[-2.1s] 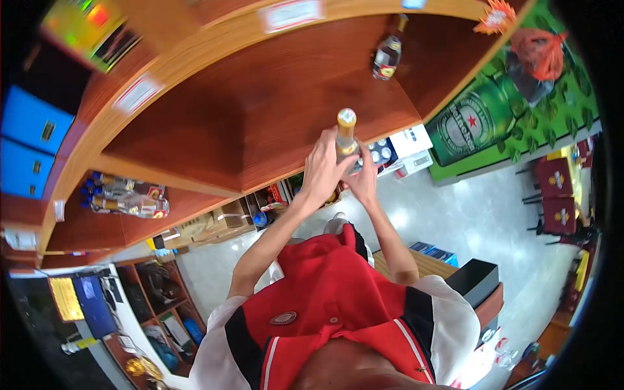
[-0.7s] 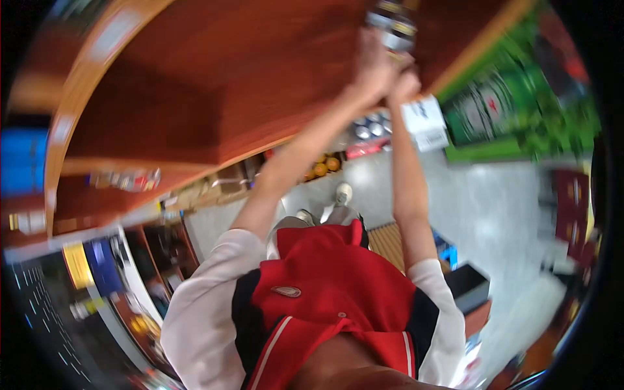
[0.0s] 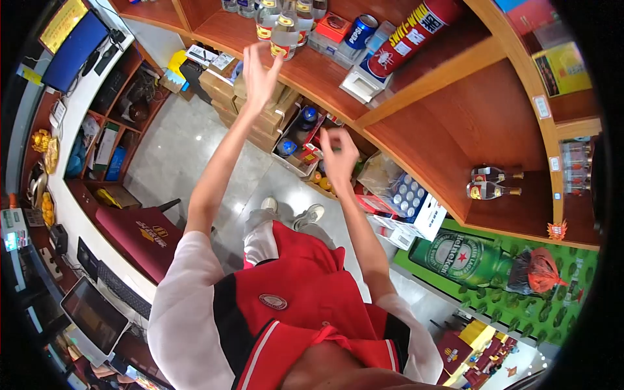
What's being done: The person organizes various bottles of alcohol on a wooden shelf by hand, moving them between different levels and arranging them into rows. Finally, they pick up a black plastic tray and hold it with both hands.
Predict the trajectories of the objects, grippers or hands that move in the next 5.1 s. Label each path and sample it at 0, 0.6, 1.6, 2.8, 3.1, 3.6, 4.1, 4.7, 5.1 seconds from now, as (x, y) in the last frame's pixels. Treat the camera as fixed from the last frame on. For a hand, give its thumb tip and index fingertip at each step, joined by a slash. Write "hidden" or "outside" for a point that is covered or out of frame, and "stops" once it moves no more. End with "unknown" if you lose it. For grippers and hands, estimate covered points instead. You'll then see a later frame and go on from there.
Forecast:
clear liquor bottle with gold cap: (285, 33) (290, 15) (440, 204) (487, 209) (488, 213) (481, 211) stops
clear liquor bottle with gold cap: (267, 18) (267, 18) hidden hidden hidden hidden (271, 36) (282, 91) (388, 248)
left hand: (282, 56)/(269, 47) (295, 28)/(279, 12) (438, 221)/(448, 195) (483, 221)/(495, 202) (481, 223)/(489, 200) (364, 201)/(361, 201) (277, 16)/(256, 1) (296, 82)/(272, 63) (400, 233)/(392, 219)
right hand: (325, 132)/(330, 135) (274, 46)/(299, 37) (418, 210)/(435, 205) (459, 217)/(471, 219) (450, 229)/(459, 231) (342, 245)/(346, 246) (313, 230)/(315, 230) (321, 218)/(324, 213) (371, 267)/(392, 246)

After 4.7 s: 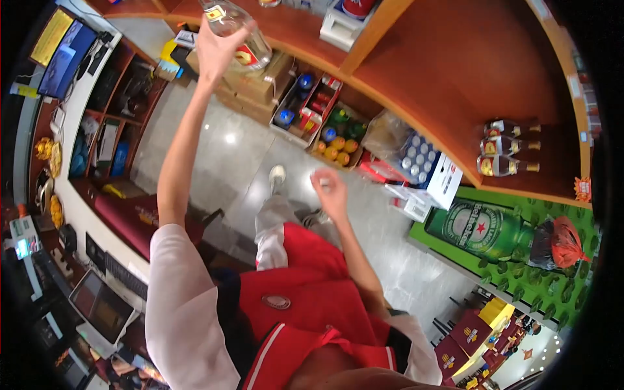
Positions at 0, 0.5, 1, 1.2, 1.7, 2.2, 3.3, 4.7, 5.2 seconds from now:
clear liquor bottle with gold cap: (237, 35) (384, 202) (470, 169) (485, 153) (491, 138) (492, 121) hidden (502, 130) (504, 140)
left hand: (253, 25)/(229, 15) (396, 181)/(388, 168) (481, 193)/(477, 161) (490, 175)/(488, 145) (494, 153)/(493, 128) (499, 133)/(501, 109) (514, 143)/(509, 148) (513, 140)/(507, 139) unknown
right hand: (311, 179)/(316, 173) (368, 231)/(394, 204) (444, 190)/(465, 185) (465, 173)/(482, 174) (474, 155)/(485, 158) (474, 146)/(485, 150) (475, 148)/(483, 148) stops

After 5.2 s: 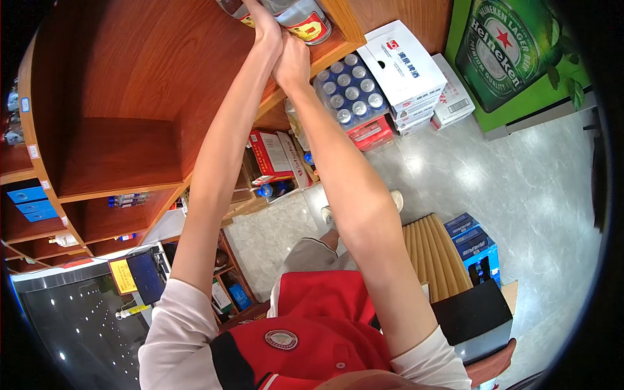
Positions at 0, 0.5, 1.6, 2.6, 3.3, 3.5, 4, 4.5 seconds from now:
clear liquor bottle with gold cap: hidden hidden hidden hidden hidden (113, 204) (119, 199) (120, 227)
right hand: (269, 47)/(275, 38) (269, 45)/(276, 40) (271, 45)/(275, 41) (267, 56)/(272, 41) (282, 49)/(286, 42) (263, 56)/(268, 47) (206, 232)/(212, 234) (211, 229)/(217, 231)

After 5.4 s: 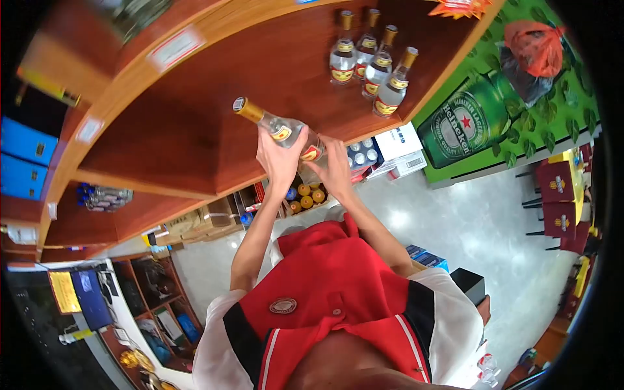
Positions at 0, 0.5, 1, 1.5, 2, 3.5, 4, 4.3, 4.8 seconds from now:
clear liquor bottle with gold cap: (290, 136) (346, 84) (356, 72) stops
clear liquor bottle with gold cap: (119, 172) (119, 172) (119, 172) (119, 172) (119, 172) (119, 172) (121, 172) (117, 211) (166, 259)
left hand: (304, 128)/(273, 121) (360, 80)/(334, 74) (368, 78)/(343, 68) (363, 91)/(341, 68) (367, 90)/(340, 69) (133, 199)/(126, 200) (118, 168)/(114, 171) (105, 201)/(104, 206) (154, 252)/(150, 251)
right hand: (307, 163)/(320, 135) (347, 117)/(362, 97) (353, 106)/(369, 91) (351, 107)/(364, 95) (355, 106)/(364, 97) (233, 225)/(247, 229) (213, 247)/(227, 253) (196, 249)/(207, 254) (189, 279)/(183, 247)

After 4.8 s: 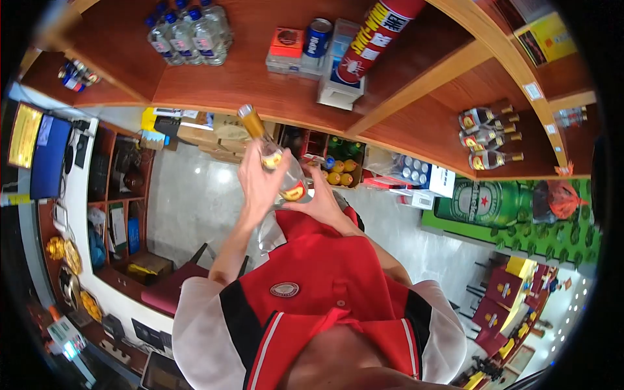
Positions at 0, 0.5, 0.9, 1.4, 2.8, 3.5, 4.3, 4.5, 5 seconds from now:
clear liquor bottle with gold cap: (280, 168) (392, 190) (466, 169) (485, 158) stops
left hand: (288, 152)/(270, 146) (398, 203)/(393, 170) (467, 181)/(467, 157) (485, 166)/(485, 144) (477, 163)/(478, 141) (399, 178)/(398, 172) (238, 167)/(236, 164) (207, 106)/(202, 103) (203, 23)/(186, 15)
right hand: (285, 206)/(302, 165) (370, 207)/(388, 186) (441, 181)/(460, 172) (466, 165)/(480, 163) (465, 159)/(477, 162) (442, 179)/(447, 183) (270, 158)/(276, 158) (242, 113)/(247, 108) (208, 59)/(223, 41)

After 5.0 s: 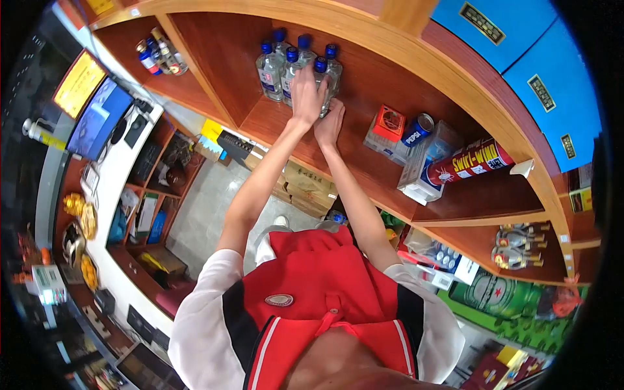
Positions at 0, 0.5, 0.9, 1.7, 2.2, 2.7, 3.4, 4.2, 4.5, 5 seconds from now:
clear flat bottle with blue cap: (319, 88) (324, 126) (379, 247) (476, 212) (472, 176) (471, 164) hidden hidden hidden hidden
clear flat bottle with blue cap: (291, 78) (291, 78) (291, 78) (291, 78) (291, 78) (291, 78) (291, 78) (299, 80) (309, 123) (411, 260)
left hand: (326, 79)/(311, 61) (319, 118)/(310, 102) (374, 258)/(395, 233) (479, 226)/(487, 204) (477, 200)/(479, 177) (478, 193)/(478, 170) (350, 192)/(348, 186) (291, 70)/(280, 63) (302, 116)/(289, 102) (415, 272)/(429, 248)
right hand: (312, 111)/(331, 99) (314, 139)/(328, 130) (358, 247)/(377, 241) (459, 221)/(471, 218) (468, 185)/(467, 178) (470, 171)/(466, 164) (431, 236)/(427, 240) (292, 93)/(307, 82) (301, 134)/(313, 119) (397, 262)/(418, 253)

